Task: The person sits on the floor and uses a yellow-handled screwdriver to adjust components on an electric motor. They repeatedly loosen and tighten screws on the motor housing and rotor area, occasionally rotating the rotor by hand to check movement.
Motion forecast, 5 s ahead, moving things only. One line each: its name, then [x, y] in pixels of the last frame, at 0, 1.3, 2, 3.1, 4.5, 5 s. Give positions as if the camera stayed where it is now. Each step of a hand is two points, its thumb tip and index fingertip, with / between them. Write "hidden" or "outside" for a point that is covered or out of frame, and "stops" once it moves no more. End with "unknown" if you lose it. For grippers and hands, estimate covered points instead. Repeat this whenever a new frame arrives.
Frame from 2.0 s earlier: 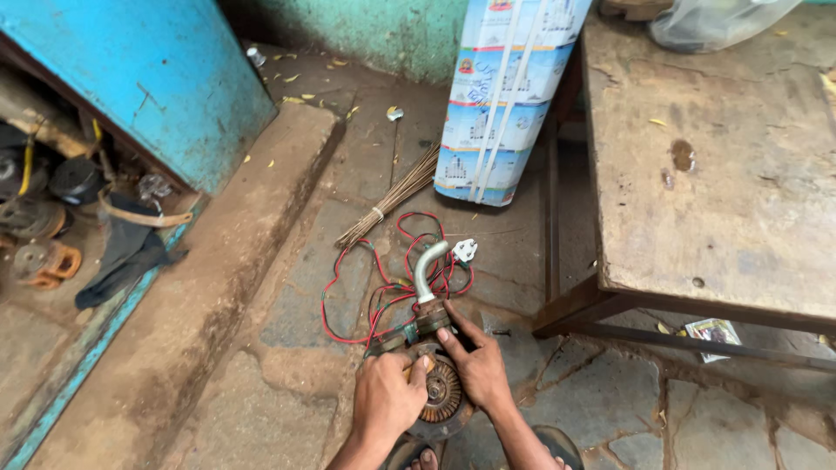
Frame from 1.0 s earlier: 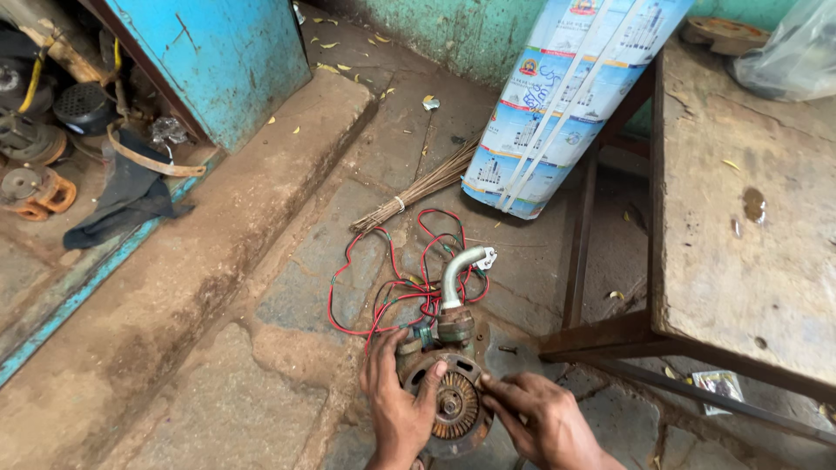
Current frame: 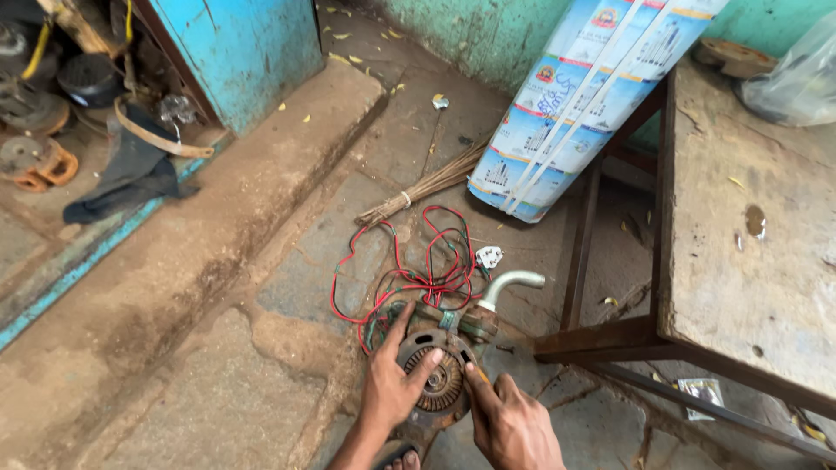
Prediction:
left hand: [437, 349]/[407, 301] [413, 345]/[420, 327] [398, 340]/[413, 321] [398, 335]/[420, 328] [401, 335]/[418, 327] [400, 337]/[410, 319]
right hand: [476, 399]/[468, 361] [471, 399]/[463, 360] [474, 390]/[470, 363] [471, 389]/[464, 358] [467, 378]/[464, 350] [459, 376]/[461, 351]

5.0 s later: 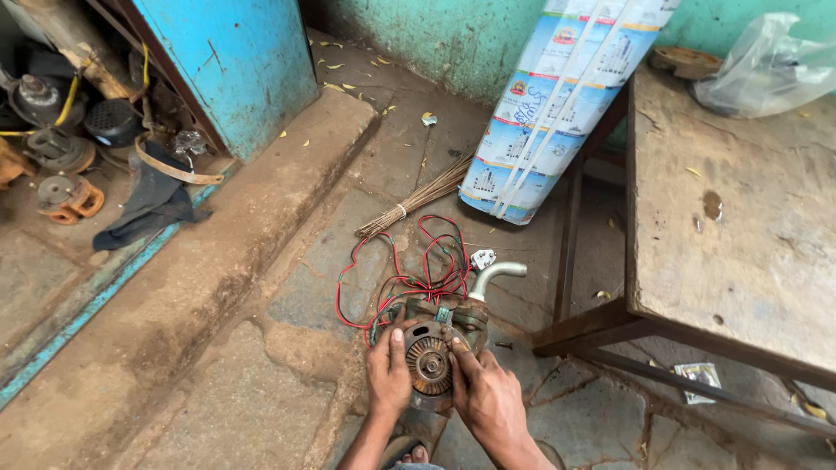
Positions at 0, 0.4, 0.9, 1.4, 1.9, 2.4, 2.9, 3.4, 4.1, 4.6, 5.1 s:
right hand: [454, 367]/[455, 344] [451, 364]/[454, 341] [474, 371]/[475, 354] [475, 373]/[474, 352] [483, 390]/[477, 366] [482, 408]/[477, 378] [471, 391]/[472, 377] [472, 387]/[470, 366] [473, 395]/[467, 365] [476, 393]/[474, 367] [470, 382]/[466, 353]

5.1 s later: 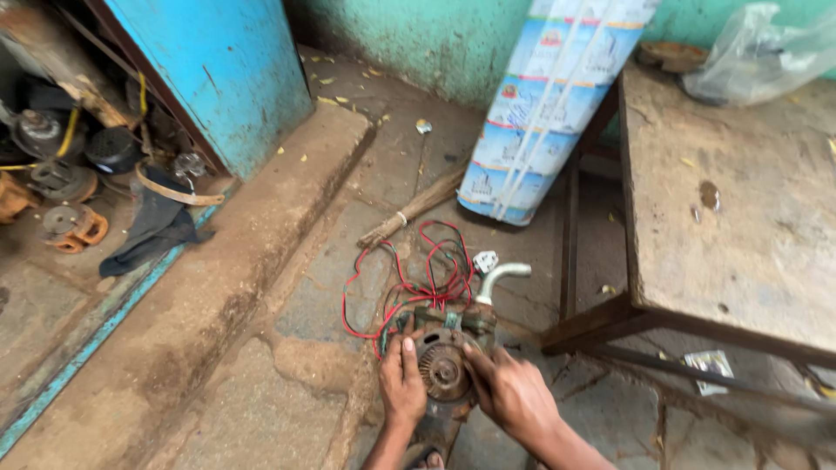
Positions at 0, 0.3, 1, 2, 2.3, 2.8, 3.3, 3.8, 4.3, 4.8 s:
yellow-handled screwdriver: hidden hidden hidden [492, 381] [497, 404] hidden hidden hidden hidden hidden
left hand: [407, 342]/[410, 320] [406, 339]/[411, 320] [402, 351]/[419, 347] [425, 343]/[416, 333] [423, 334]/[414, 323] [427, 338]/[414, 325] [429, 346]/[413, 331] [431, 347]/[413, 333] [426, 351]/[415, 337] [420, 347]/[415, 340]
right hand: [475, 377]/[469, 349] [472, 373]/[467, 347] [486, 348]/[480, 329] [497, 393]/[487, 369] [494, 416]/[480, 380] [484, 398]/[477, 360] [481, 394]/[478, 362] [482, 398]/[477, 364] [492, 397]/[479, 360] [489, 398]/[479, 368]

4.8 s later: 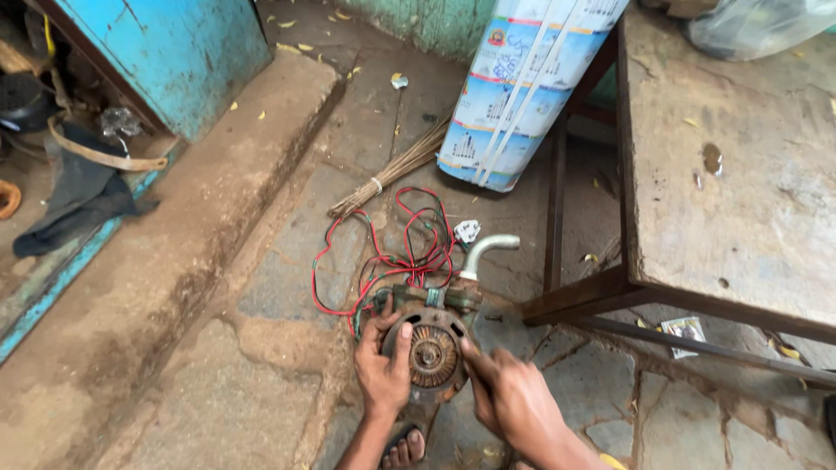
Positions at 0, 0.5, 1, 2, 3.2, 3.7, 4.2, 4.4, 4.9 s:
left hand: [405, 328]/[400, 320] [400, 326]/[403, 321] [397, 326]/[400, 311] [393, 326]/[404, 322] [391, 324]/[401, 318] [385, 325]/[402, 320] [376, 331]/[393, 319] [392, 321]/[391, 311] [406, 319]/[390, 306]
right hand: [476, 379]/[466, 349] [475, 372]/[460, 340] [476, 368]/[461, 336] [477, 365]/[460, 327] [473, 362]/[454, 329] [469, 354]/[453, 325] [491, 378]/[474, 357] [494, 379]/[478, 357] [470, 419]/[457, 389]

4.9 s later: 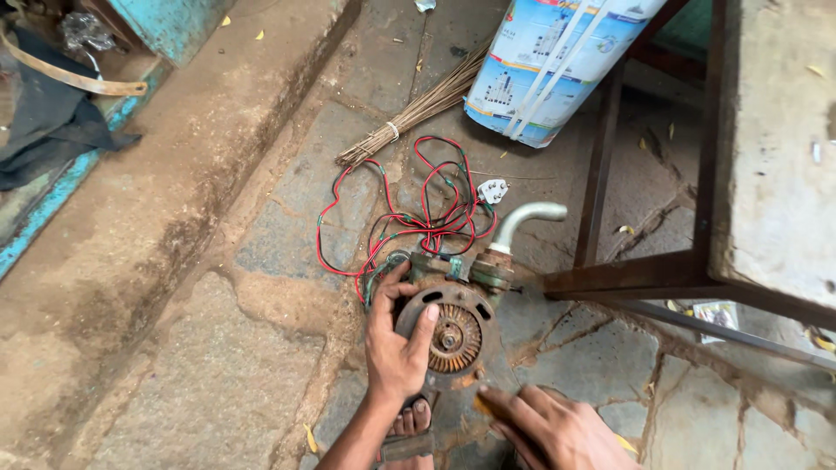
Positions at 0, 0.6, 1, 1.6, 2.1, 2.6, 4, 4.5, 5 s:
yellow-handled screwdriver: [487, 409] [484, 405] [474, 394] [468, 406] [428, 412] [430, 440] [449, 419] [455, 426] [449, 430]
left hand: [432, 308]/[413, 290] [431, 320]/[411, 295] [433, 316]/[414, 293] [431, 316]/[413, 293] [421, 439]/[428, 437] [433, 416]/[434, 424] [476, 409]/[439, 432] [481, 408]/[447, 428] [477, 413]/[456, 421]
right hand: [500, 429]/[486, 392] [483, 425]/[490, 413] [475, 412]/[485, 420] [467, 413]/[476, 429] [437, 439]/[435, 394] [447, 448]/[468, 405] [493, 267]/[499, 256] [495, 272]/[499, 259] [498, 272]/[511, 256]

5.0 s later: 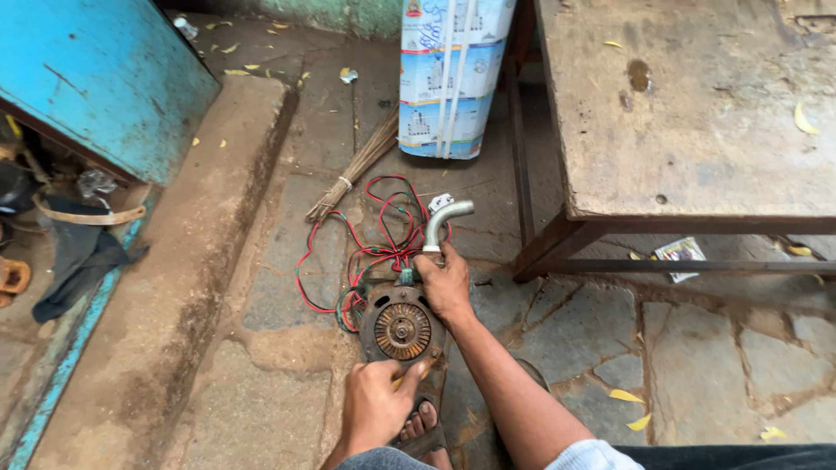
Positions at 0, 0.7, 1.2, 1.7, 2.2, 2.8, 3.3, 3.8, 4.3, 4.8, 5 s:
yellow-handled screwdriver: [401, 381] [393, 380] [392, 381] [391, 382] [394, 380] [393, 372] [392, 374] [383, 388] [394, 380] stops
left hand: [418, 362]/[408, 374] [417, 362]/[401, 383] [412, 360]/[395, 381] [410, 358]/[391, 381] [413, 357]/[395, 381] [412, 354]/[395, 378] [412, 354]/[396, 379] [403, 366]/[385, 387] [415, 362]/[396, 384] [420, 360]/[405, 378] [418, 356]/[399, 380]

